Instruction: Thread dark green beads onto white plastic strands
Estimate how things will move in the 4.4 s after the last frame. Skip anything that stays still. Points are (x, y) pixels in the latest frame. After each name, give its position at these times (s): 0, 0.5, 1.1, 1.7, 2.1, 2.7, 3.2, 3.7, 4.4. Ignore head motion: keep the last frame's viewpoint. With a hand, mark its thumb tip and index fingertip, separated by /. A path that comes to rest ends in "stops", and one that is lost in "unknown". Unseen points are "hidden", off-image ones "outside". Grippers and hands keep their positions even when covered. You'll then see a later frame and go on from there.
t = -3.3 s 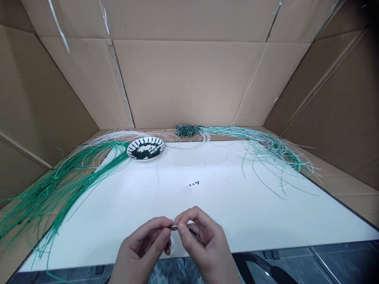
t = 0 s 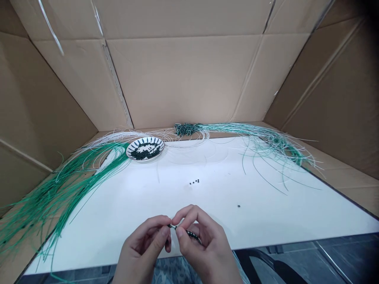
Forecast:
white plastic strand with dark green beads: (187, 232) (184, 229) (182, 244) (179, 247) (179, 248) (180, 248) (179, 249) (178, 243) (182, 238)
left hand: (174, 223)/(171, 221) (175, 220)/(168, 210) (164, 213)/(162, 211) (163, 216)/(160, 213) (165, 217)/(160, 214) (166, 219)/(160, 216) (168, 221)/(158, 218) (165, 219)/(158, 217) (165, 223)/(158, 217)
right hand: (167, 229)/(182, 235) (175, 220)/(178, 232) (159, 246)/(179, 246) (165, 248)/(172, 252) (165, 249)/(174, 253) (166, 246)/(173, 253) (167, 249)/(174, 254) (161, 238)/(170, 246) (161, 236)/(177, 240)

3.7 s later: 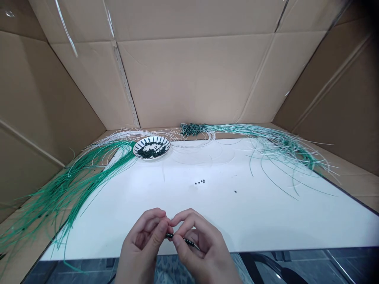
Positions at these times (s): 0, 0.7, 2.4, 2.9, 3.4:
white plastic strand with dark green beads: (186, 241) (191, 235) (196, 255) (194, 252) (194, 243)
right hand: (169, 235)/(177, 243) (170, 232)/(185, 238) (183, 258)/(183, 267) (180, 256)/(177, 262) (186, 242)/(185, 251)

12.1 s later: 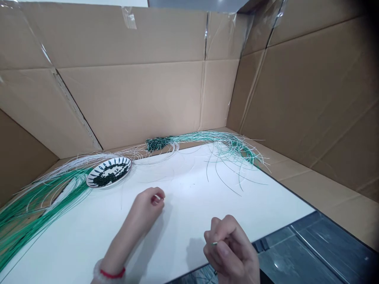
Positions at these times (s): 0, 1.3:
white plastic strand with dark green beads: (218, 245) (176, 226)
left hand: (166, 199)/(165, 201) (158, 204)/(157, 211)
right hand: (218, 230)/(214, 246) (167, 217)/(170, 228)

